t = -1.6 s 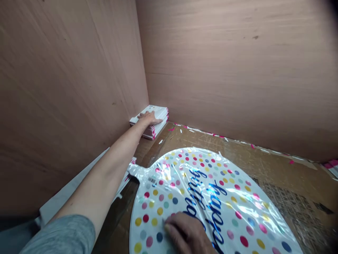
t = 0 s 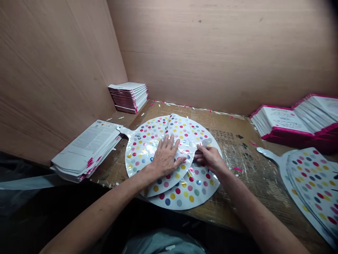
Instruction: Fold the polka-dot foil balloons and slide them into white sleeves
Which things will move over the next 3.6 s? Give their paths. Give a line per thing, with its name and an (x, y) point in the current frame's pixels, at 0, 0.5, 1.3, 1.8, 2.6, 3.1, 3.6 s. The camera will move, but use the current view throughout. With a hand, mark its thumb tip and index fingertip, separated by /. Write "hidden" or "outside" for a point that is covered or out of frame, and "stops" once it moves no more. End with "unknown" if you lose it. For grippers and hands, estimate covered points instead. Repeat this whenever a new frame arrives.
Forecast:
polka-dot foil balloon: (182, 155) (189, 159) (195, 157) (187, 152) (188, 138) (190, 138) (204, 146)
left hand: (185, 158)/(179, 141) (169, 177)/(162, 179) (188, 173)/(172, 183) (172, 151)/(177, 150) (168, 139)/(167, 129) (183, 141)/(178, 131) (189, 153)/(186, 138)
right hand: (195, 145)/(197, 154) (188, 158)/(188, 148) (202, 198)/(209, 168) (208, 174)/(192, 164) (211, 141)/(212, 142) (198, 150)/(193, 143) (207, 166)/(204, 165)

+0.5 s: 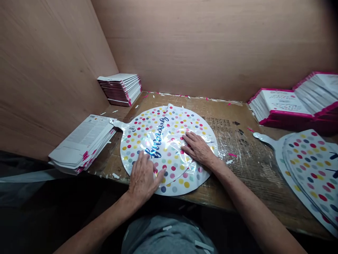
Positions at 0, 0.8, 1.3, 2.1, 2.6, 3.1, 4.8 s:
polka-dot foil balloon: (182, 148) (184, 144) (179, 142) (182, 128) (184, 128) (198, 135) (170, 139)
left hand: (162, 166)/(155, 168) (171, 158)/(158, 170) (162, 140)/(169, 140) (160, 129)/(159, 120) (176, 131)/(171, 122) (181, 142)/(178, 127) (154, 145)/(159, 139)
right hand: (181, 147)/(181, 137) (191, 182)/(196, 153) (199, 160)/(183, 152) (204, 129)/(206, 130) (191, 139)/(186, 133) (200, 153)/(197, 153) (179, 139)/(179, 145)

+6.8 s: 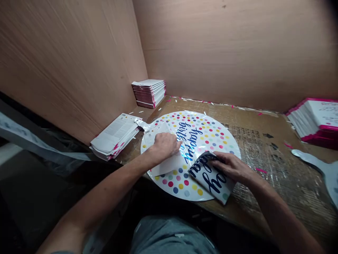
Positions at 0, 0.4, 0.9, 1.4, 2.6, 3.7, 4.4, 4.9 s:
polka-dot foil balloon: (212, 176) (187, 176) (181, 166) (185, 158) hidden hidden hidden hidden
white paper sleeve: (165, 150) (166, 143) (159, 134) (172, 127) (187, 143) (208, 176) (208, 173) (208, 167)
left hand: (184, 142)/(171, 147) (173, 157)/(171, 151) (164, 148)/(164, 151) (176, 149)/(170, 137) (179, 141)/(202, 149) (207, 175)/(209, 167) (206, 218)/(205, 197) (202, 193)/(201, 193)
right hand: (209, 162)/(205, 163) (187, 159)/(189, 163) (182, 150)/(184, 139) (189, 140)/(190, 145) (193, 171)/(187, 153) (206, 189)/(210, 190) (219, 212)/(213, 202) (221, 197)/(221, 200)

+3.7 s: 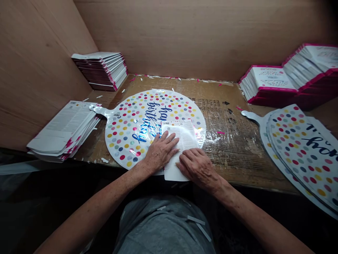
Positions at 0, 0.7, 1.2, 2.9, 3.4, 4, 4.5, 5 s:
white paper sleeve: (180, 150) (179, 147) (179, 142) (108, 78) (96, 55) stops
polka-dot foil balloon: (154, 127) (154, 127) (154, 127) (154, 127) (154, 127) (166, 128) (168, 129) (167, 132)
left hand: (177, 149)/(180, 141) (178, 185)/(177, 168) (174, 165)/(173, 166) (80, 74)/(80, 79) (121, 130)/(114, 120) (107, 127)/(114, 124) (122, 121)/(121, 122) (118, 118)/(115, 122)
right hand: (177, 161)/(181, 161) (188, 177)/(184, 170) (189, 164)/(190, 166) (131, 155)/(126, 158) (117, 128)/(125, 135) (113, 116)/(115, 120) (127, 115)/(127, 121) (162, 108)/(164, 114)

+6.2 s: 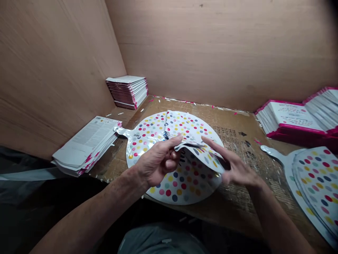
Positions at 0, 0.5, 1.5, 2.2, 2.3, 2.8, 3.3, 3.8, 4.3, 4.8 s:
polka-dot foil balloon: (193, 145) (195, 136) (184, 131) (173, 171) (169, 173) (153, 157) (154, 160) (158, 147) (170, 156) (178, 164)
white paper sleeve: (86, 141) (86, 141) (86, 141) (86, 141) (86, 141) (86, 141) (86, 141) (86, 141) (87, 140) (110, 143)
right hand: (211, 165)/(204, 137) (201, 127)/(204, 134) (200, 139)/(194, 136) (185, 195)/(178, 160) (185, 179)/(178, 161) (168, 151)/(176, 157) (160, 175)/(153, 172) (170, 143)/(175, 146) (166, 148)/(167, 142) (175, 147)/(183, 151)

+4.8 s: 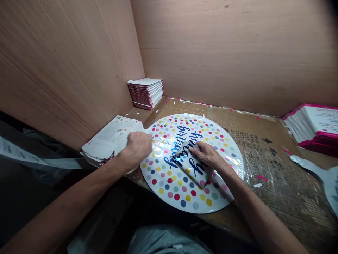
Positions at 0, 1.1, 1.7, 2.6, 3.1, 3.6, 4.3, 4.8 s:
polka-dot foil balloon: (193, 166) (168, 182) (195, 182) (202, 179) (195, 183) hidden hidden hidden
white paper sleeve: (128, 140) (156, 142) (183, 142) (197, 138) (181, 139) (194, 151) (211, 181) (211, 186)
left hand: (161, 141)/(153, 145) (151, 157)/(152, 161) (176, 158)/(176, 161) (191, 156)/(186, 156) (160, 144)/(192, 142) (188, 147)/(201, 150) (212, 186)/(215, 178) (210, 190)/(215, 178)
right hand: (190, 148)/(199, 153) (169, 162)/(171, 154) (191, 159)/(197, 169) (209, 161)/(211, 160) (202, 195)/(196, 176) unknown

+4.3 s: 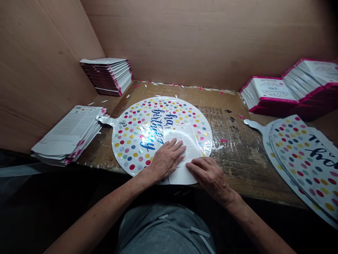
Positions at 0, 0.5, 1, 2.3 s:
white paper sleeve: (181, 152) (182, 157) (188, 159) (176, 138)
left hand: (183, 157)/(186, 150) (182, 161)/(186, 151) (187, 163)/(191, 154) unknown
right hand: (191, 168)/(187, 166) (185, 170)/(187, 171) (190, 180)/(196, 179) (185, 162)/(181, 155)

